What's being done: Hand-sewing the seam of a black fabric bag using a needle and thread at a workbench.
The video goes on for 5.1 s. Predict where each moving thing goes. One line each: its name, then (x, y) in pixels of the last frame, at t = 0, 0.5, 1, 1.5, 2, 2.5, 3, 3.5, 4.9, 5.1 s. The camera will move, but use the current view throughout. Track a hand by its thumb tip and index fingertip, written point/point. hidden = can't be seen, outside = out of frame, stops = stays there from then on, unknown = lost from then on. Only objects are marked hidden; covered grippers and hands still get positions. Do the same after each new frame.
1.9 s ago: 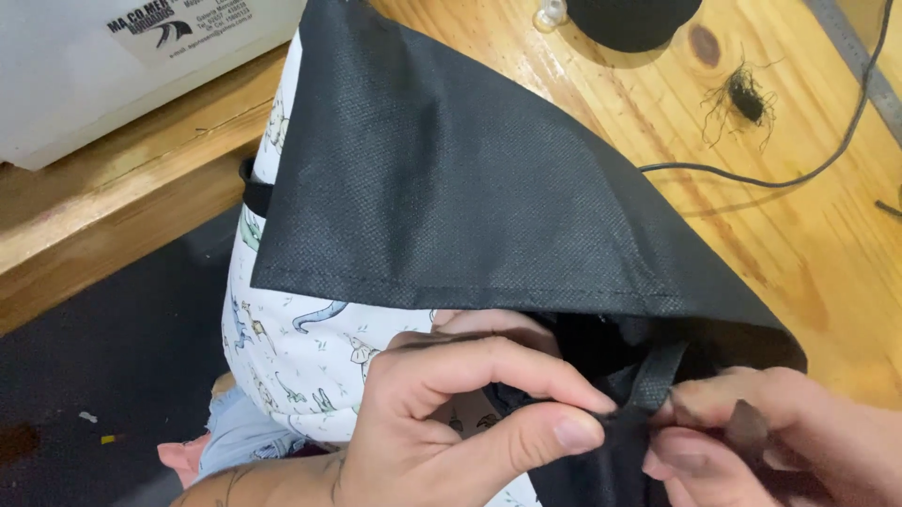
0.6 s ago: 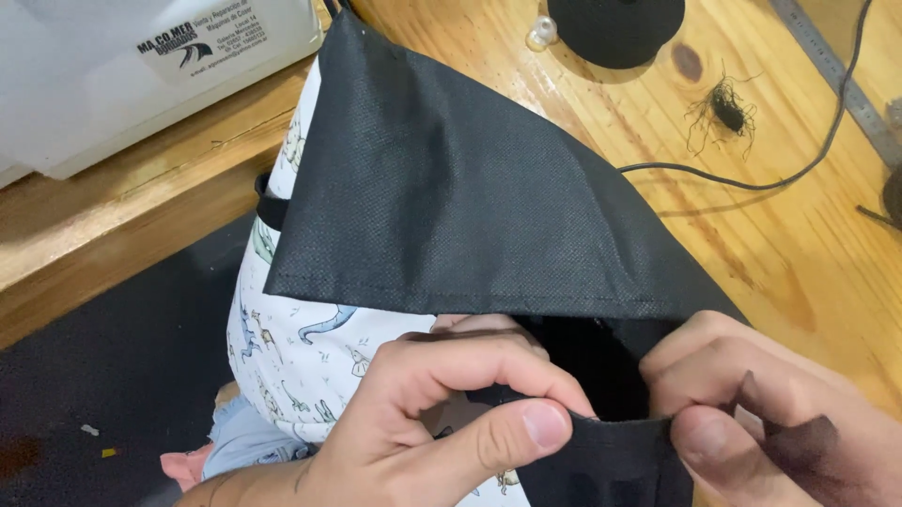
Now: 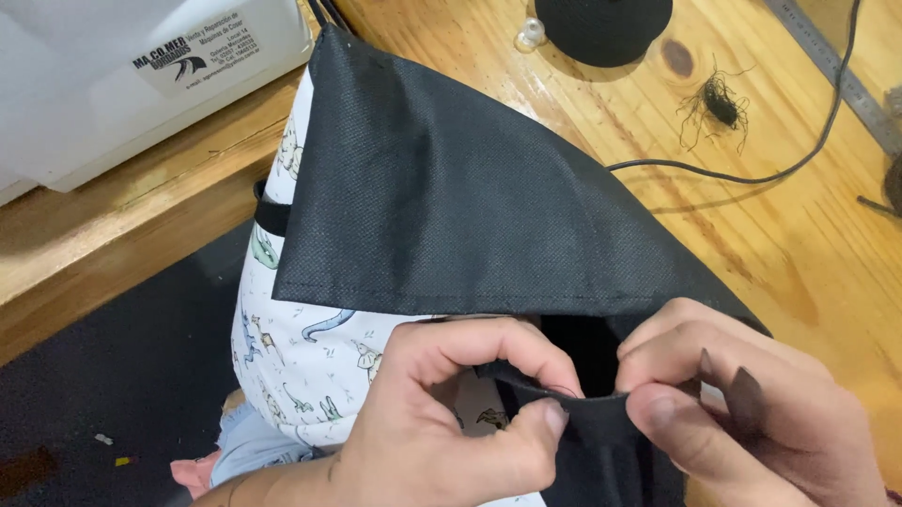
black and white dinosaur-print bag: (458, 275) (455, 272) (452, 276) (445, 266) (448, 268) (445, 265) (449, 268) (449, 266) (455, 231) (440, 231)
metal thread snips: (736, 399) (723, 382) (739, 457) (749, 457) (758, 456) (781, 449) (788, 477) (755, 480) (791, 375) (763, 355)
left hand: (564, 410)/(571, 405) (560, 404)/(576, 396) (586, 411)/(581, 386) (604, 427)/(596, 398) (607, 429)/(596, 407) (569, 419)/(570, 394) (569, 425)/(582, 404) (595, 437)/(592, 421) (629, 395)/(631, 357) (610, 370)/(615, 328)
right hand: (639, 394)/(636, 424) (634, 389)/(626, 410) (614, 404)/(647, 382) unknown

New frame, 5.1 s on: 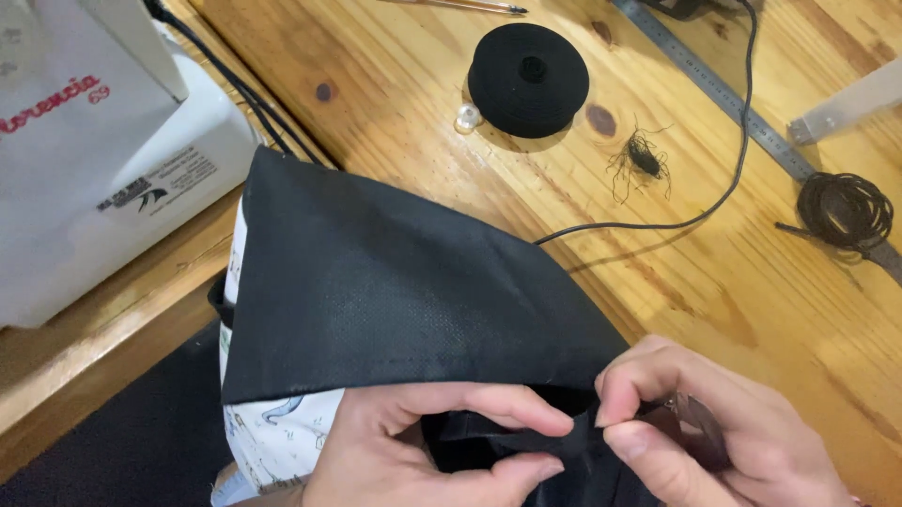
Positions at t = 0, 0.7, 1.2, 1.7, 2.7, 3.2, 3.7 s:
black and white dinosaur-print bag: (402, 338) (426, 335) (388, 341) (394, 308) (391, 490) outside (342, 384)
metal thread snips: (693, 422) (665, 407) (646, 397) (611, 334) hidden hidden (588, 343)
left hand: (561, 463)/(561, 424) outside/(564, 478) (565, 439)/(543, 423) (547, 378)/(574, 383) outside outside (593, 452)/(637, 355)
right hand: (620, 426)/(614, 429) (656, 494)/outside (579, 399)/(572, 392) (568, 342)/(567, 338) (614, 379)/(570, 352) (622, 450)/(590, 400) (564, 368)/(532, 332)

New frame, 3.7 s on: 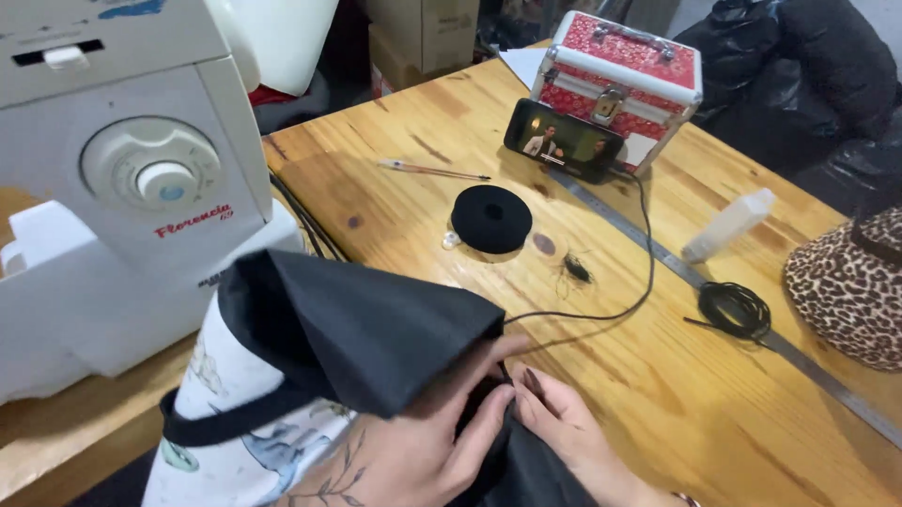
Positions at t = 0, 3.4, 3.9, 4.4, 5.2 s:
black and white dinosaur-print bag: (352, 387) (408, 408) (382, 382) (344, 400) (392, 392)
metal thread snips: (533, 383) (558, 460) (583, 427) (504, 444) (576, 479)
right hand: (515, 400)/(493, 380) (545, 478)/(587, 501) (556, 422)/(571, 472) (504, 463)/(457, 453) (561, 473)/(583, 477)

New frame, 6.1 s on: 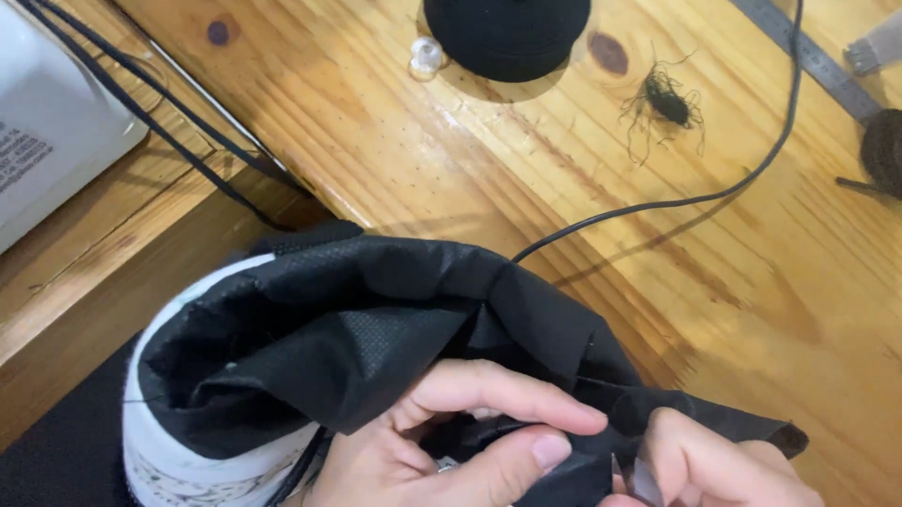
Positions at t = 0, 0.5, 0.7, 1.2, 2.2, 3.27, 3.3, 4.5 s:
metal thread snips: (637, 482) (626, 494) (622, 494) (620, 491) (621, 495) (618, 479) (618, 479) (625, 483)
left hand: (565, 437)/(589, 412) (578, 474)/(590, 430) (582, 476)/(596, 434) (580, 475)/(587, 438) (581, 475)/(580, 427) (588, 474)/(576, 422) stops
right hand: (597, 479)/outside (594, 503)/outside (580, 496)/outside (581, 490)/outside (577, 495)/outside (581, 476)/outside (580, 477)/outside (583, 486)/outside

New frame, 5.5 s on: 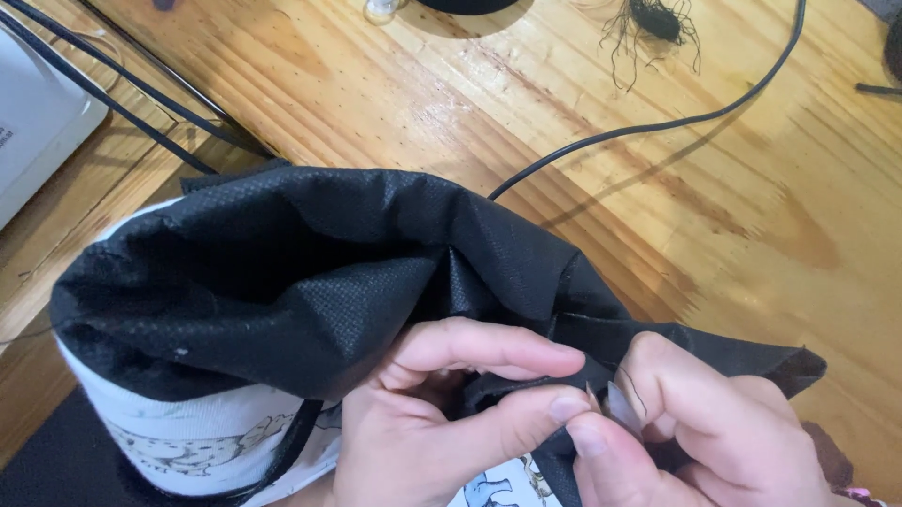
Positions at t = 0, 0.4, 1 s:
metal thread snips: (615, 406) (613, 408) (646, 393)
right hand: (579, 413)/(644, 465) (580, 425)/(647, 472) (616, 418)/(669, 451)

